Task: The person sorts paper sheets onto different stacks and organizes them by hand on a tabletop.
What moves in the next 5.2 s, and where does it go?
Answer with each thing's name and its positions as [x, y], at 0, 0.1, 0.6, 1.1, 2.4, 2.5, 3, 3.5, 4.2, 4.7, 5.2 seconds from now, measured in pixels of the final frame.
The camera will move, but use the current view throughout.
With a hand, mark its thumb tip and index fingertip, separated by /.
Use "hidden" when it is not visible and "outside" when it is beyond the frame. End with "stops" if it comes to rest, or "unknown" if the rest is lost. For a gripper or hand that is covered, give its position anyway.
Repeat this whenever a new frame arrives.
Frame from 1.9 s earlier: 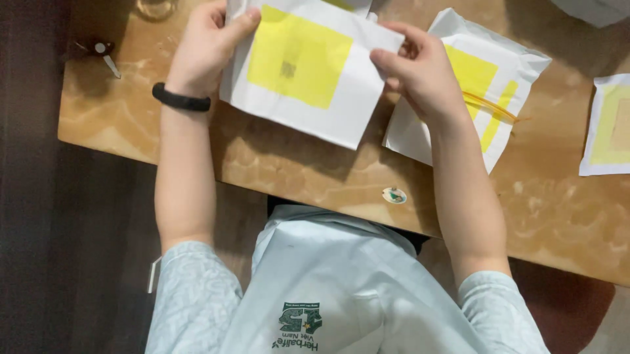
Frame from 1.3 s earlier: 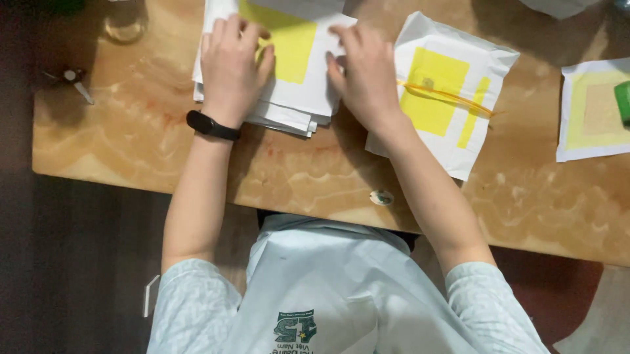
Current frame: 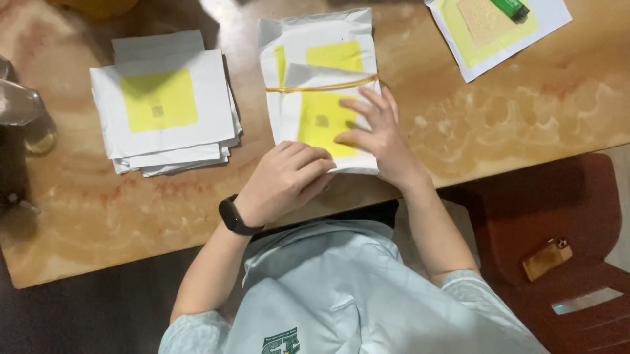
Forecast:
white paper sheets with yellow square: [328, 120] [326, 135] [291, 79] [250, 80] [275, 78] [276, 79] [276, 81] [281, 91] [334, 52] [140, 97] [157, 96]
white paper sheets with yellow square: hidden hidden hidden hidden hidden hidden hidden [265, 107] [167, 100] hidden hidden
left hand: [324, 171]/[325, 161] [315, 183]/[316, 170] [267, 72]/[268, 42] [295, 85]/[278, 43] [298, 94]/[275, 51] [301, 93]/[275, 49] [305, 97]/[274, 50] [254, 109]/[245, 62] [115, 106]/[94, 71] [59, 92]/[98, 90] [110, 98]/[87, 93]
right hand: [350, 139]/[347, 124] [349, 150]/[342, 143] [342, 53]/[344, 28] [289, 125]/[296, 37] [305, 110]/[303, 42] [303, 111]/[302, 41] [303, 116]/[300, 46] [311, 123]/[301, 66] [394, 55]/[366, 38] [205, 138]/[141, 111] [205, 149]/[174, 125]

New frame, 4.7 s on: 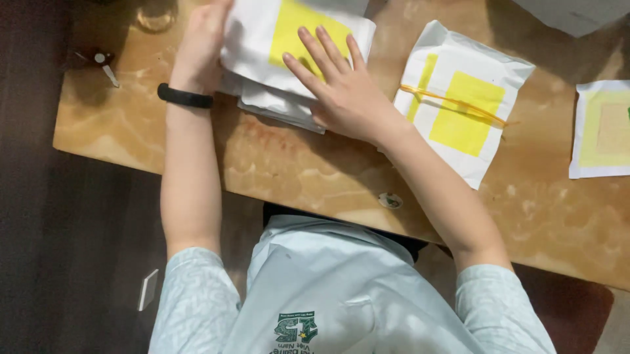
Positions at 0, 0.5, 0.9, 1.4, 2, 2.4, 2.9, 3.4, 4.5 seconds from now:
white paper sheets with yellow square: [467, 113] [467, 113] [467, 113] [470, 99] [462, 103] [425, 156] [433, 151] [445, 101] [431, 110]
left hand: outside/[252, 11] [249, 23]/[231, 6] [300, 43]/[287, 2] [419, 134]/[423, 109] [406, 103]/[424, 105] [409, 149]/[417, 118] [413, 139]/[421, 110] [455, 159]/[459, 131] [445, 131]/[440, 92]
right hand: [319, 106]/[289, 54] [308, 115]/[297, 79] [315, 165]/[319, 113] [442, 145]/[456, 121] [449, 150]/[460, 127] [447, 206]/[456, 177] [477, 163]/[473, 140] [437, 161]/[474, 114] [433, 144]/[447, 106]

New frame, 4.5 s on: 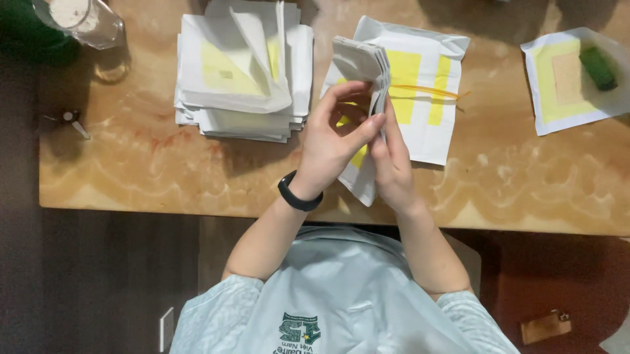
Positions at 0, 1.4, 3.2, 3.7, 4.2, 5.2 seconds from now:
white paper sheets with yellow square: [372, 103] [435, 115] [427, 112] [429, 106] [431, 103] [415, 42]
white paper sheets with yellow square: hidden [227, 68] hidden [234, 58] [237, 60] [244, 63]
left hand: [379, 121]/[367, 86] [270, 94]/[274, 58] unknown
right hand: [377, 135]/[385, 96] [465, 125]/[472, 79] [459, 121]/[461, 84] [459, 116]/[463, 79] [462, 114]/[466, 76] [392, 71]/outside

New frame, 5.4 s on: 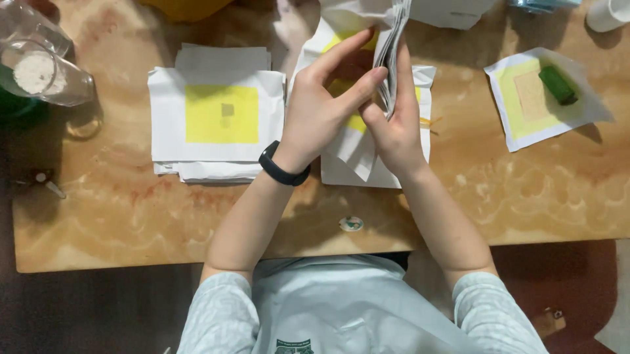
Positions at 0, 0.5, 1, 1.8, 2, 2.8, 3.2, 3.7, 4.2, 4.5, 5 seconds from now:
white paper sheets with yellow square: [386, 74] [386, 72] [379, 75] [378, 82] [377, 78] [375, 80] [375, 79] [373, 77] [371, 80] [369, 81] [342, 97]
left hand: [379, 79]/[369, 33] [373, 80]/[363, 31] [378, 81]/[355, 35] [368, 77]/[350, 36] [377, 80]/[351, 37] [367, 76]/[353, 38] [364, 76]/[351, 37] [366, 75]/[351, 38] [370, 75]/[349, 41] [366, 75]/[347, 41] [297, 79]/[300, 57]
right hand: [365, 103]/[396, 42] [386, 96]/[394, 36] [387, 92]/[385, 38] [393, 83]/[375, 41] [391, 85]/[378, 40] [389, 84]/[376, 41] [383, 84]/[377, 41] [373, 88]/[377, 45] [371, 92]/[378, 44] [381, 92]/[375, 44] [390, 85]/[385, 41]

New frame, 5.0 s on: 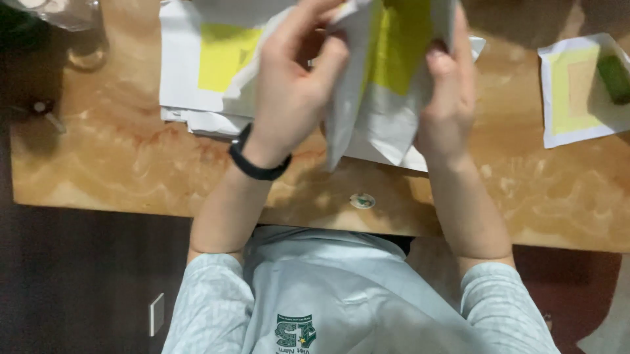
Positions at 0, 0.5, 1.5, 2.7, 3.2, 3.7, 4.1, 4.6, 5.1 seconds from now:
white paper sheets with yellow square: [406, 59] [472, 14] [219, 60] [237, 60] stops
white paper sheets with yellow square: [343, 79] [231, 65] hidden hidden hidden hidden hidden hidden hidden
white paper sheets with yellow square: hidden [374, 90] [374, 90] [409, 82] [422, 130] [472, 43] [461, 15] outside [502, 19]
left hand: [332, 35]/[339, 8] [186, 35]/[186, 13] [175, 48]/[173, 34] [386, 149]/[395, 132] [375, 175]/[379, 165] [414, 18]/[411, 18] [434, 1]/outside [456, 43]/[456, 22] [456, 40]/outside
right hand: [439, 54]/outside outside [268, 119]/[248, 83] [460, 120]/[451, 115] [417, 147]/[414, 141] [478, 25]/outside [406, 73]/outside [404, 54]/outside [444, 75]/outside

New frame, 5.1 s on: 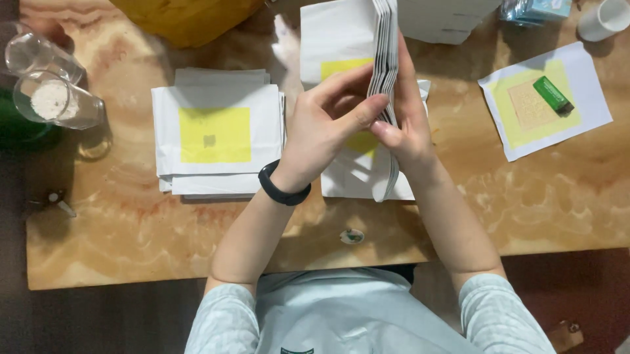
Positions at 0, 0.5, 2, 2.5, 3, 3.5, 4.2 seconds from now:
white paper sheets with yellow square: [386, 93] [389, 95] [387, 99] [389, 97] [390, 119] [358, 138] [354, 133]
white paper sheets with yellow square: hidden hidden hidden [364, 97] [300, 168] [170, 243] [174, 200]
left hand: [377, 102]/[378, 65] [380, 106]/[376, 67] [374, 106]/[365, 63] [374, 102]/[368, 65] [269, 168]/[280, 134] [140, 265]/[147, 232] [151, 201]/[158, 181]
right hand: [377, 127]/[398, 39] [381, 129]/[397, 44] [385, 127]/[396, 43] [390, 121]/[394, 38] [426, 104]/[391, 81] [364, 140]/[350, 122] [245, 151]/[235, 129]

